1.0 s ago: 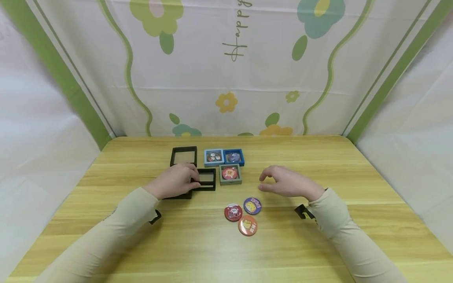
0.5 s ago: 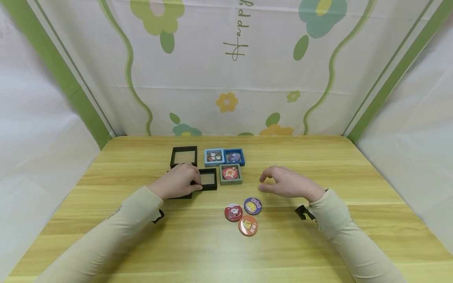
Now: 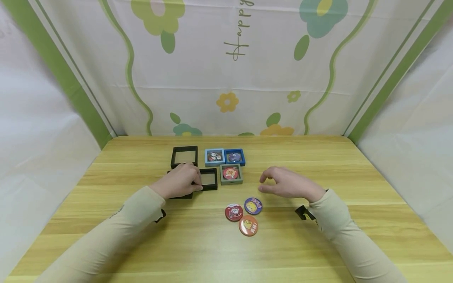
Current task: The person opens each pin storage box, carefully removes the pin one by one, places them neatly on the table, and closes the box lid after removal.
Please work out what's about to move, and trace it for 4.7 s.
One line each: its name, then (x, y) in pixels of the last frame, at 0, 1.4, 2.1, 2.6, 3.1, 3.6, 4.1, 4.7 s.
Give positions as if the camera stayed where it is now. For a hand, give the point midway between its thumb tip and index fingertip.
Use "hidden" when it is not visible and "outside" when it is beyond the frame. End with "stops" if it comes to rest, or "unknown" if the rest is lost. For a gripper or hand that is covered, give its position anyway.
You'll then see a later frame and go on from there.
green Christmas pin: (215, 157) (215, 157) (216, 157) (216, 156) (209, 149) (211, 149) (214, 152) (221, 159)
left hand: (200, 192) (213, 153) (216, 157) (216, 158) (209, 152) (212, 150) (215, 152) (223, 158)
right hand: (261, 188) (261, 187) (259, 187) (258, 185) (258, 184) (257, 181) (257, 181) (254, 178)

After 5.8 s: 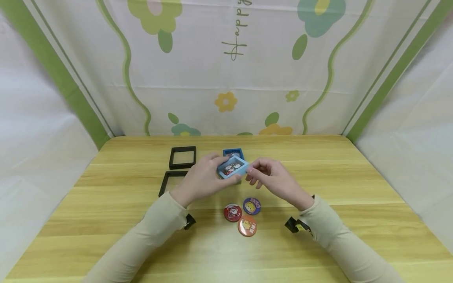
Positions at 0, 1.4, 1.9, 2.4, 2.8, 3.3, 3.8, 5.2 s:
light blue pin box: (233, 168) (234, 169) (234, 170) (235, 171) (235, 174) (235, 176) (240, 170) (242, 171)
left hand: (234, 168) (236, 172) (237, 174) (237, 173) (237, 177) (240, 179) (241, 172) (242, 170)

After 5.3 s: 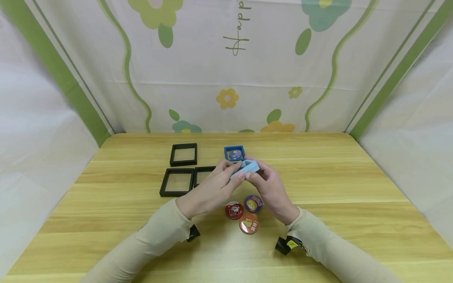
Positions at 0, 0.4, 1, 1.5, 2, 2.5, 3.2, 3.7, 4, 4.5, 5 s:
left hand: (244, 168) (244, 166) (238, 161) (239, 162) (239, 161) (239, 161) (242, 163) (241, 167) (242, 165) (242, 163) (238, 159)

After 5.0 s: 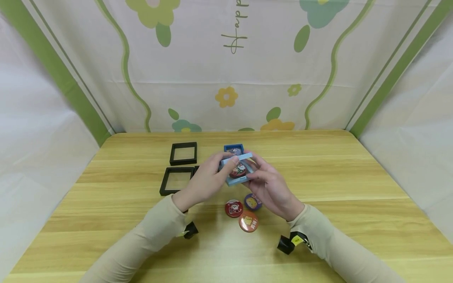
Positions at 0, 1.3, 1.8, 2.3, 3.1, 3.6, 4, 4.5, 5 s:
light blue pin box: (239, 169) (230, 173) (230, 173) (233, 176) stops
green Christmas pin: (239, 170) (231, 178) (230, 177) (234, 182) (236, 185) stops
left hand: (237, 157) (226, 155) (224, 155) (230, 160) (234, 161) stops
right hand: (246, 163) (241, 172) (243, 165) (242, 175) (238, 187) stops

